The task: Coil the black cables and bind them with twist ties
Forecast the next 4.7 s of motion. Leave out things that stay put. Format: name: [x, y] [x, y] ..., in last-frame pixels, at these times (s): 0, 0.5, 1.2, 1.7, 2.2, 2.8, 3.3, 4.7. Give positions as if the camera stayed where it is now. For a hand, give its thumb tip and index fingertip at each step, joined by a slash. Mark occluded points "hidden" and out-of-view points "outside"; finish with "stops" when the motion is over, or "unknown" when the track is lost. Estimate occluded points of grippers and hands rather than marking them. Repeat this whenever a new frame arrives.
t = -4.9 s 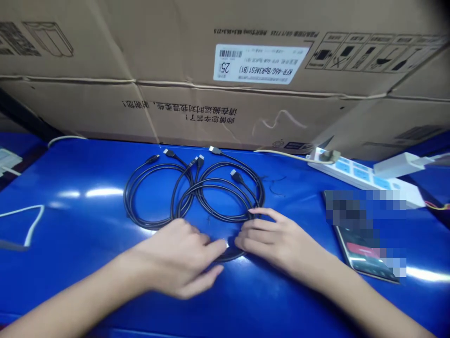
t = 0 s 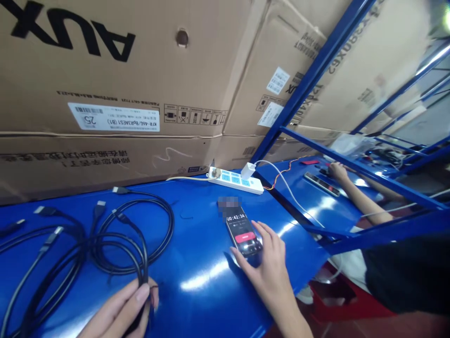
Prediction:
coiled black HDMI cable: hidden [46, 296] [70, 290] [75, 289] [87, 285] [77, 284] [82, 281] [105, 272]
black twist tie: hidden hidden [139, 285] [144, 277] [145, 290] [139, 272] [140, 269] [158, 308]
right hand: [235, 247]/[251, 223] [125, 278]/[119, 276] [139, 295]/[140, 285] [124, 301]/[145, 289] [139, 285]/[142, 293] [138, 272]/[138, 265] [138, 275]/[143, 257] [150, 317]/[149, 305]

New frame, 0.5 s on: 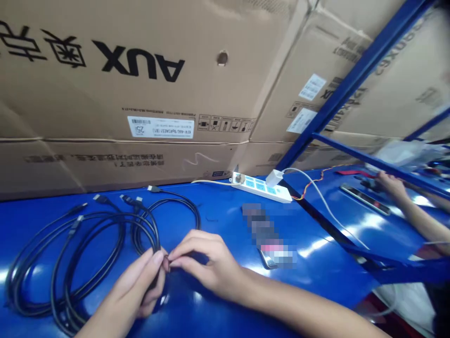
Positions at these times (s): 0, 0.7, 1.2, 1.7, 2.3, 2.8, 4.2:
coiled black HDMI cable: [107, 270] [122, 269] [124, 270] [131, 268] [126, 265] [128, 264] [147, 259]
black twist tie: hidden [175, 276] [179, 268] [181, 280] [175, 263] [174, 262] [193, 299]
left hand: [167, 258]/[168, 274] [173, 259]/[167, 289] [171, 265]/[166, 297] [172, 280]/[176, 283] [168, 267]/[165, 280] [168, 270]/[167, 277] [174, 296]/[176, 301]
right hand: [167, 266]/[162, 263] [175, 284]/[176, 275] [165, 286]/[179, 281] [177, 275]/[178, 283] [176, 263]/[173, 257] [175, 266]/[175, 251] [188, 305]/[183, 295]

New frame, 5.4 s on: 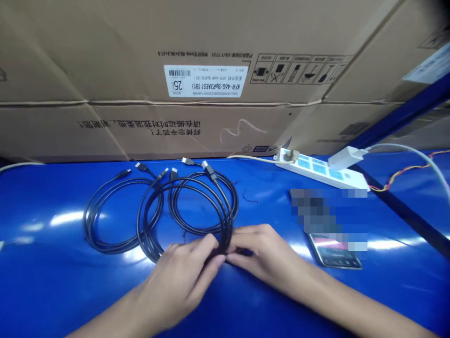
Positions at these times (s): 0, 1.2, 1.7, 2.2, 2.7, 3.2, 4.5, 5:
coiled black HDMI cable: [186, 225] [187, 218] [182, 236] [174, 229] [179, 218] [183, 219] [172, 212] [157, 279]
black twist tie: [226, 253] [219, 242] [231, 240] [222, 245] [223, 254] [225, 263] [223, 253] [225, 240]
left hand: [219, 256]/[214, 267] [205, 248]/[213, 241] [220, 251]/[224, 265] [216, 244]/[210, 257] [213, 255]/[210, 264] [217, 263]/[213, 272] [212, 254]/[227, 240] [208, 248]/[220, 235]
right hand: [223, 256]/[223, 264] [220, 241]/[220, 245] [227, 245]/[224, 246] [226, 244]/[220, 248] [224, 260]/[226, 254] [223, 271]/[222, 270] [222, 250]/[223, 242] [224, 247]/[217, 240]

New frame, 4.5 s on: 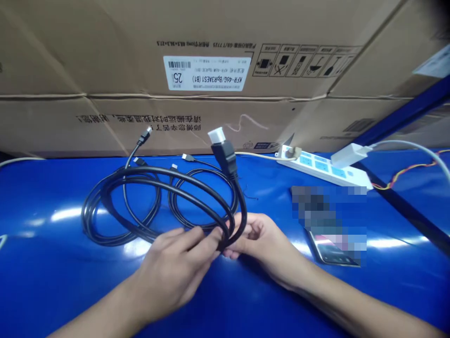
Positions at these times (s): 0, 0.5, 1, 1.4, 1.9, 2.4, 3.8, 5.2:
coiled black HDMI cable: [171, 208] [156, 274] [165, 208] [188, 210] [189, 210] [188, 210] [190, 219] hidden
black twist tie: [222, 249] [225, 236] [226, 232] [224, 238] [220, 246] [216, 245] [229, 239] hidden
black twist tie: [250, 195] [250, 195] [250, 195] [250, 195] [250, 195] [250, 195] [244, 196] [227, 231]
left hand: [211, 250]/[226, 236] [207, 244]/[219, 232] [204, 246]/[214, 216] [209, 248]/[216, 241] [211, 249]/[215, 245] [207, 249]/[213, 244] [149, 239]/[133, 259] unknown
right hand: [221, 246]/[222, 239] [223, 243]/[216, 237] [244, 239]/[230, 236] [231, 237]/[225, 247] [212, 261]/[216, 235] [211, 254]/[217, 260] [243, 196]/[246, 202] [222, 230]/[223, 239]

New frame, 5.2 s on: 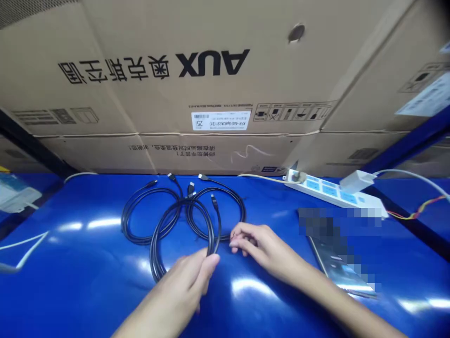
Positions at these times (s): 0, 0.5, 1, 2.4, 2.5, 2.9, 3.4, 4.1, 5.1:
coiled black HDMI cable: hidden [192, 268] [185, 269] [172, 249] [172, 249] [168, 252] [168, 252] [172, 253] [168, 246]
black twist tie: hidden [151, 270] [143, 277] [133, 264] [133, 264] [130, 272] [129, 268] [134, 265] [131, 260]
black twist tie: [233, 238] [224, 257] [209, 262] [207, 240] [206, 241] [198, 254] [203, 251] [208, 261] [203, 247]
right hand: [230, 238]/[231, 247] [214, 257]/[219, 261] [200, 251]/[204, 254] [210, 244]/[218, 230] [209, 244]/[219, 234] [207, 263]/[207, 264] [202, 257]/[212, 265] [212, 264]/[222, 276] [207, 251]/[213, 246]

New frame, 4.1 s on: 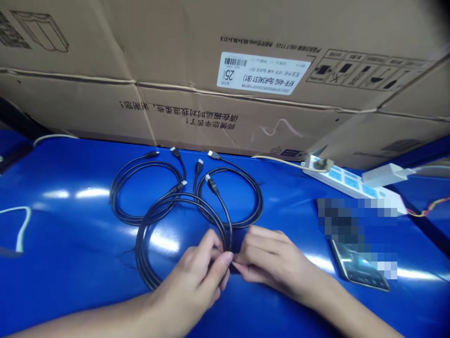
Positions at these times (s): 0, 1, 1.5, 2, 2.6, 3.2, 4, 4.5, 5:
coiled black HDMI cable: [183, 244] [178, 236] [176, 236] [177, 236] [178, 237] [181, 237] [140, 190] stops
coiled black HDMI cable: [229, 195] [229, 195] [229, 195] [229, 195] [229, 195] [229, 195] [231, 198] [270, 175] [200, 277]
black twist tie: [133, 250] [129, 244] [127, 245] [129, 244] [130, 243] [132, 240] hidden hidden hidden
black twist tie: [233, 260] [228, 244] [227, 246] [227, 249] [228, 246] [229, 252] hidden hidden hidden
left hand: [231, 251]/[222, 268] [222, 244]/[214, 257] [220, 234]/[212, 250] unknown
right hand: [234, 260]/[243, 272] [229, 245]/[233, 238] [232, 244]/[230, 246] [226, 253]/[227, 255] [227, 248]/[231, 254] [230, 259]/[225, 257] [233, 230]/[232, 227] [328, 195]/[300, 203] outside/[240, 327]

